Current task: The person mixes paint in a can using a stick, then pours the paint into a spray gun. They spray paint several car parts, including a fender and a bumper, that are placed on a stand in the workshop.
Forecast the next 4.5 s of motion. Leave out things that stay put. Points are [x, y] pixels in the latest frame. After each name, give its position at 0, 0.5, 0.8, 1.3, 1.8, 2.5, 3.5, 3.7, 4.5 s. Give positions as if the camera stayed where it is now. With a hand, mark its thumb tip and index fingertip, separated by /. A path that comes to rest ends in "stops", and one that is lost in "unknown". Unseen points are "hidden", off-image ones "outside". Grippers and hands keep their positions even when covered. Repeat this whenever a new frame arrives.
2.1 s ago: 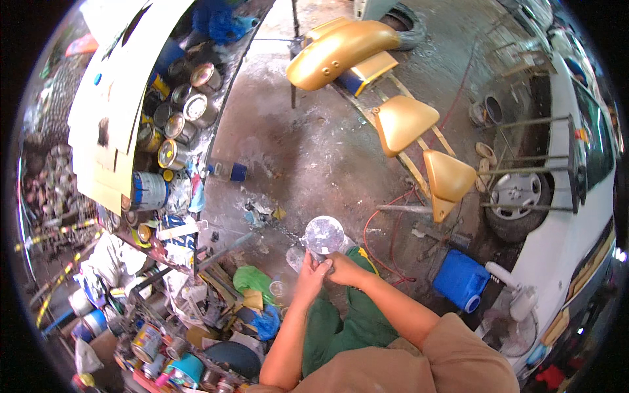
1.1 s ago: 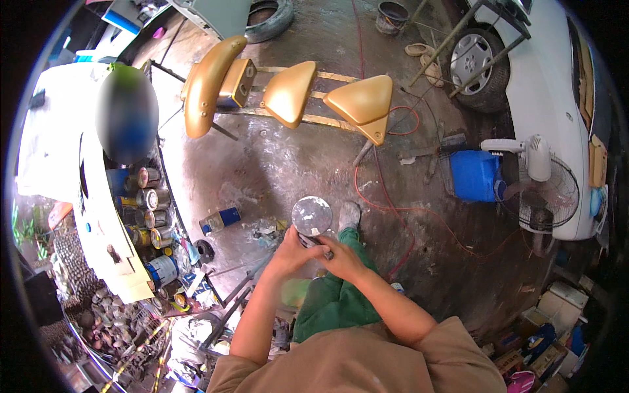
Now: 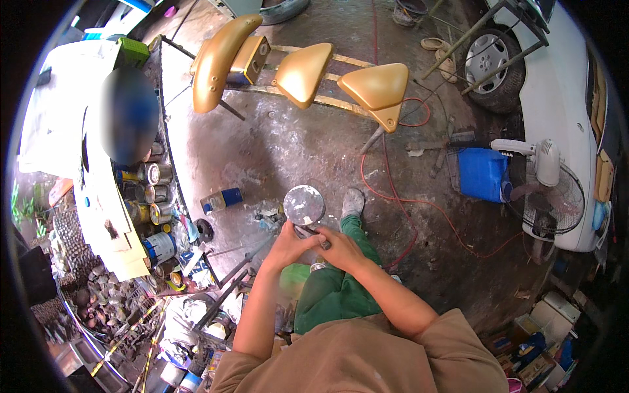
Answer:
metal spray gun with paint cup: [305, 215] [302, 215] [301, 214] [302, 215] [299, 215] [302, 162] [289, 146] [289, 148] [300, 139]
red air hose: [407, 250] [407, 250] [407, 250] [407, 250] [407, 250] [407, 250] [359, 239] [358, 239] [364, 233]
left hand: [320, 240]/[309, 219] [321, 238]/[308, 217] [319, 238]/[304, 217] [320, 238]/[305, 217] [317, 238]/[304, 217] [311, 223]/[314, 217] [312, 202]/[319, 197] [312, 202]/[318, 197] [313, 192]/[317, 186]
right hand: [313, 243]/[316, 228] [312, 243]/[315, 227] [310, 243]/[314, 227] [312, 243]/[314, 226] [310, 242]/[310, 225] [284, 193]/[291, 196] [278, 172]/[287, 172] [277, 175]/[291, 168] [286, 164]/[298, 156]

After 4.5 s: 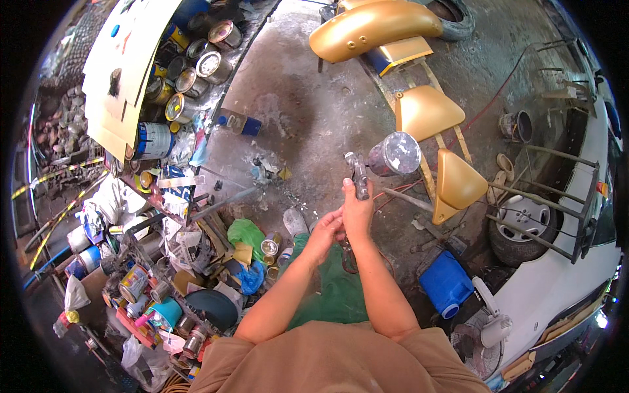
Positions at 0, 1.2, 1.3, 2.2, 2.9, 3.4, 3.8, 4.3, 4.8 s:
metal spray gun with paint cup: [374, 166] [434, 182] [436, 181] [385, 90] [336, 91] [355, 65] [421, 90] [373, 115] [481, 75]
red air hose: [346, 272] [356, 265] [352, 264] [294, 245] [264, 243] [270, 197] [296, 206] [314, 218] [382, 214]
left hand: [341, 216]/[347, 212] [328, 239]/[348, 225] [323, 252]/[347, 237] [271, 229]/[278, 211] [254, 248]/[256, 230] [263, 225]/[268, 194] [286, 226]/[295, 193] [300, 241]/[320, 217] [368, 233]/[380, 210]
right hand: [347, 181]/[358, 177] [401, 195]/[393, 192] [406, 192]/[394, 189] [338, 101]/[334, 113] [293, 96]/[299, 106] [312, 68]/[298, 85] [371, 82]/[364, 94] [344, 132]/[346, 137] [457, 76]/[450, 90]

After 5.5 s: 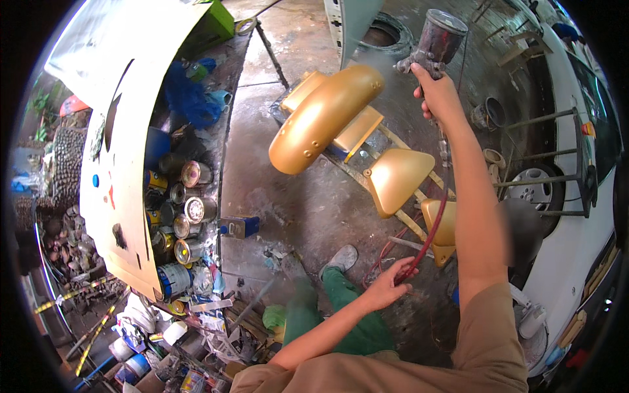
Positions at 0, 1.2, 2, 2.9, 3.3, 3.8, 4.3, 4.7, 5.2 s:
metal spray gun with paint cup: [431, 55] [496, 150] [493, 194] [437, 208] [444, 246] [398, 270] [429, 276] [434, 338] [466, 314]
red air hose: [421, 255] [412, 303] [386, 308] [353, 321] [344, 326] [311, 325] [314, 303] [320, 333] [354, 351]
left hand: [408, 289]/[413, 259] [388, 324]/[394, 301] [366, 328]/[374, 310] [331, 334]/[341, 316] [319, 333]/[330, 318] [297, 321]/[307, 315] [298, 307]/[304, 300] [304, 322]/[310, 319] [340, 337]/[344, 336]
right hand: [414, 67]/[419, 82] [477, 158]/[472, 166] [468, 194]/[463, 204] [409, 220]/[405, 230] [412, 250]/[408, 255] [368, 274]/[366, 274] [409, 272]/[401, 272] [415, 333]/[408, 330] [447, 325]/[448, 321]

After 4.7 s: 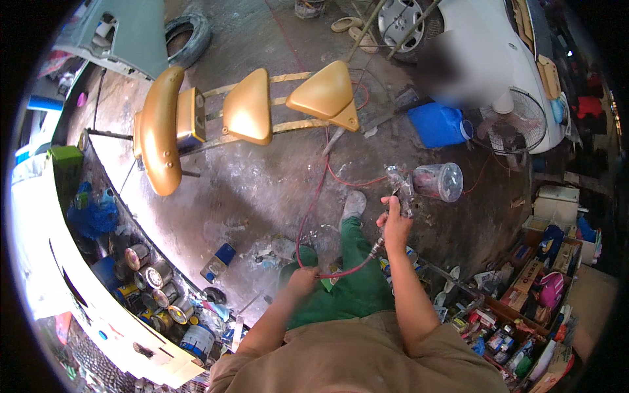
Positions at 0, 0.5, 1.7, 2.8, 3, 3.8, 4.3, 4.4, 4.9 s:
metal spray gun with paint cup: [416, 185] [422, 140] [402, 108] [461, 39] [460, 25] outside outside outside outside
red air hose: [339, 274] [386, 260] [420, 209] [387, 171] [390, 147] hidden hidden hidden hidden
left hand: [318, 279]/[321, 272] [361, 261]/[363, 258] [401, 219]/[399, 216] [365, 204]/[364, 202] [367, 191]/[365, 190] unknown
right hand: [393, 197]/[386, 201] [414, 164]/[414, 160] [415, 126]/[406, 119] [454, 47]/[444, 44] [447, 32]/[439, 30] outside outside outside outside

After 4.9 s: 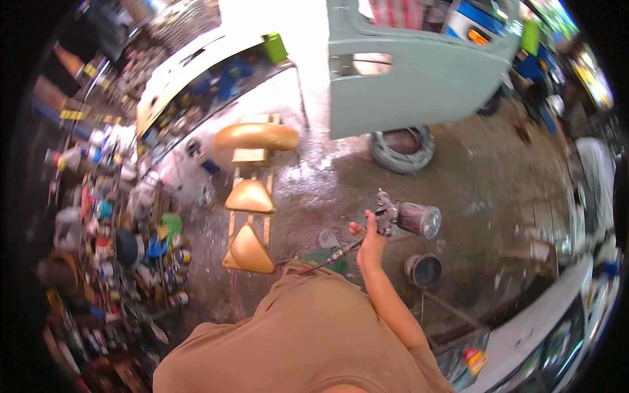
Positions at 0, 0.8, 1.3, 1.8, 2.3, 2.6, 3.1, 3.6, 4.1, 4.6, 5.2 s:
metal spray gun with paint cup: [398, 217] [306, 147] [325, 170] [349, 196] [351, 207] [351, 209] [352, 222] [357, 224] [352, 228] [352, 234] [354, 224]
red air hose: hidden [343, 262] [371, 227] [363, 254] [370, 253] [375, 252] [376, 256] [376, 256] [379, 254] [380, 257] [385, 249]
pair of beige clogs: [384, 311] [384, 311] [384, 311] [384, 311] [384, 311] [381, 310] [386, 304] [408, 275] [469, 267] [457, 300] [426, 307]
right hand: [372, 215]/[369, 213] [306, 176]/[300, 173] [348, 188]/[335, 191] [362, 202]/[349, 207] [362, 212]/[359, 212] [366, 216]/[357, 210] [366, 224]/[361, 224] [368, 226]/[361, 228] [364, 228]/[358, 229] [365, 232]/[358, 235] [368, 237]/[356, 232]

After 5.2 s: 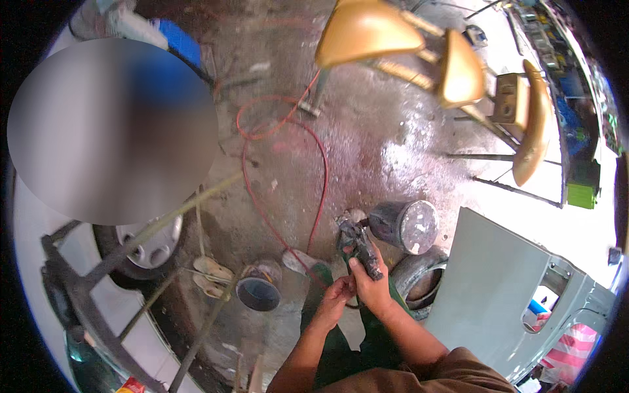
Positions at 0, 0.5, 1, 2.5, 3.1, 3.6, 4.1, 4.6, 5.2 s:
metal spray gun with paint cup: [375, 239] [420, 173] [358, 133] [434, 40] [419, 0] [468, 42] [451, 197] [521, 222] [529, 148]
red air hose: [310, 270] [321, 236] [298, 219] [355, 240] [330, 220] [336, 216] [307, 274] [323, 279] [355, 265]
left hand: [347, 287]/[350, 281] [368, 237]/[371, 225] [298, 237]/[303, 226] [295, 265]/[293, 255] [278, 271]/[278, 262] [273, 267]/[273, 258] [259, 268]/[257, 247] [287, 263]/[295, 260] [317, 271]/[310, 268]
right hand: [347, 261]/[358, 237] [383, 195]/[399, 172] [326, 165]/[347, 146] [421, 72]/[426, 71] [396, 16]/[412, 27] [428, 48]/[439, 58] [420, 193]/[417, 196] [498, 236]/[487, 232] [513, 157]/[512, 160]

